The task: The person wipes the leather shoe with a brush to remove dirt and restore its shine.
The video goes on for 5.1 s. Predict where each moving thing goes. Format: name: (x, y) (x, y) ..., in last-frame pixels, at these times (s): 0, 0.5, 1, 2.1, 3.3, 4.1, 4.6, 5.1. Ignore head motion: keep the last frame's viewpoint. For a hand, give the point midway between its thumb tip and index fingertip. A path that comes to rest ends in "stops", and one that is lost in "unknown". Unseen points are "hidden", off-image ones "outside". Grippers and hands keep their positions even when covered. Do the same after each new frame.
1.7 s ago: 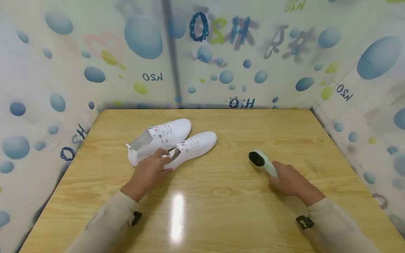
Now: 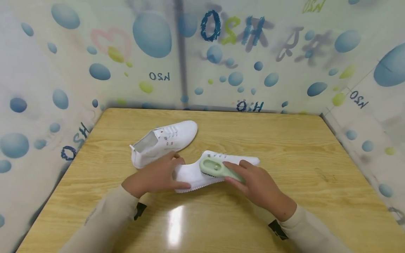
white leather shoe: (215, 172) (218, 170) (218, 167) (219, 167) stops
light green shoe brush: (223, 171) (215, 175) (211, 173) (209, 175) (209, 175) (209, 175) (208, 175) (202, 177)
right hand: (222, 172) (216, 177) (214, 175) (212, 178) (212, 178) (212, 178) (211, 179) (206, 178)

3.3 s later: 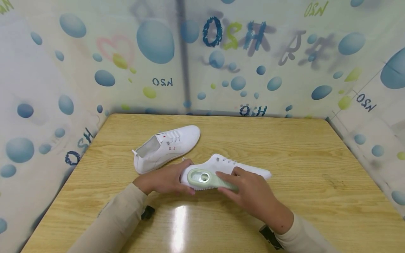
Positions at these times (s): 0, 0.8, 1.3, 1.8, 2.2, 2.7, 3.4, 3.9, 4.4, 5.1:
white leather shoe: (221, 171) (222, 171) (222, 171) (225, 171) (222, 175) (218, 175) stops
light green shoe brush: (211, 180) (211, 180) (210, 180) (204, 182) (214, 181) (219, 179) (219, 177) (227, 176) (232, 175) (228, 174)
right hand: (214, 183) (214, 183) (213, 183) (209, 183) (216, 183) (222, 182) (222, 179) (230, 177) (233, 175) (229, 175)

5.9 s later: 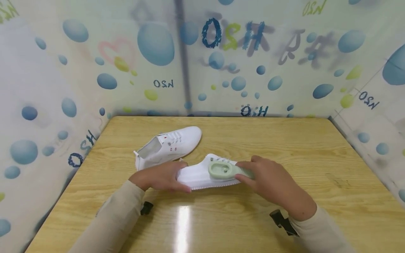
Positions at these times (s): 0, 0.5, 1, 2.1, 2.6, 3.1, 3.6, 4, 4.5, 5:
light green shoe brush: (232, 171) (233, 170) (229, 173) (234, 172) (239, 171) (238, 171) (234, 173) (244, 171) (238, 172) (242, 172)

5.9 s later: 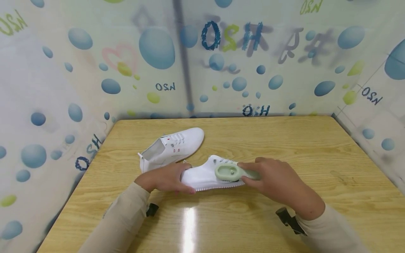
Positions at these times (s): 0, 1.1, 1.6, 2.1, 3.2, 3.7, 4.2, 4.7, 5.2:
light green shoe brush: (239, 173) (246, 169) (250, 169) (243, 167) (257, 168) (258, 175) (263, 173) (262, 172) (256, 172)
right hand: (237, 173) (243, 171) (247, 170) (242, 168) (250, 167) (253, 176) (259, 176) (257, 175) (253, 175)

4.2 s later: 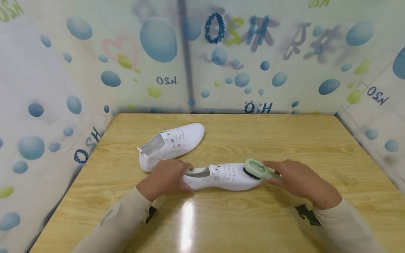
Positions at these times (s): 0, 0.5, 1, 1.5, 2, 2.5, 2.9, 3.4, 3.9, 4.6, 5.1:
light green shoe brush: (264, 172) (263, 171) (257, 170) (256, 173) (260, 176) (259, 172) (258, 168) (259, 168) (260, 163) (259, 160) (252, 165)
left hand: (189, 181) (189, 182) (189, 182) (189, 182) (189, 183) (189, 183) (189, 182) (187, 182) (189, 178) (196, 176) (197, 170)
right hand: (259, 175) (258, 173) (254, 173) (252, 174) (256, 177) (255, 174) (254, 170) (255, 170) (256, 164) (257, 161) (252, 165)

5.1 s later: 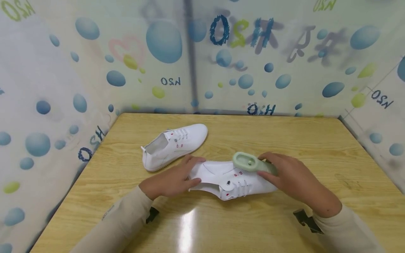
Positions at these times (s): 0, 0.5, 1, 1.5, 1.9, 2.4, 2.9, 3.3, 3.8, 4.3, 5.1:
light green shoe brush: (256, 165) (245, 168) (224, 172) (232, 173) (229, 173) (228, 178) (232, 175) (241, 173) (239, 172) (248, 172) (255, 171)
right hand: (256, 166) (244, 169) (225, 174) (232, 174) (230, 175) (229, 178) (233, 176) (241, 175) (238, 174) (247, 174) (253, 174)

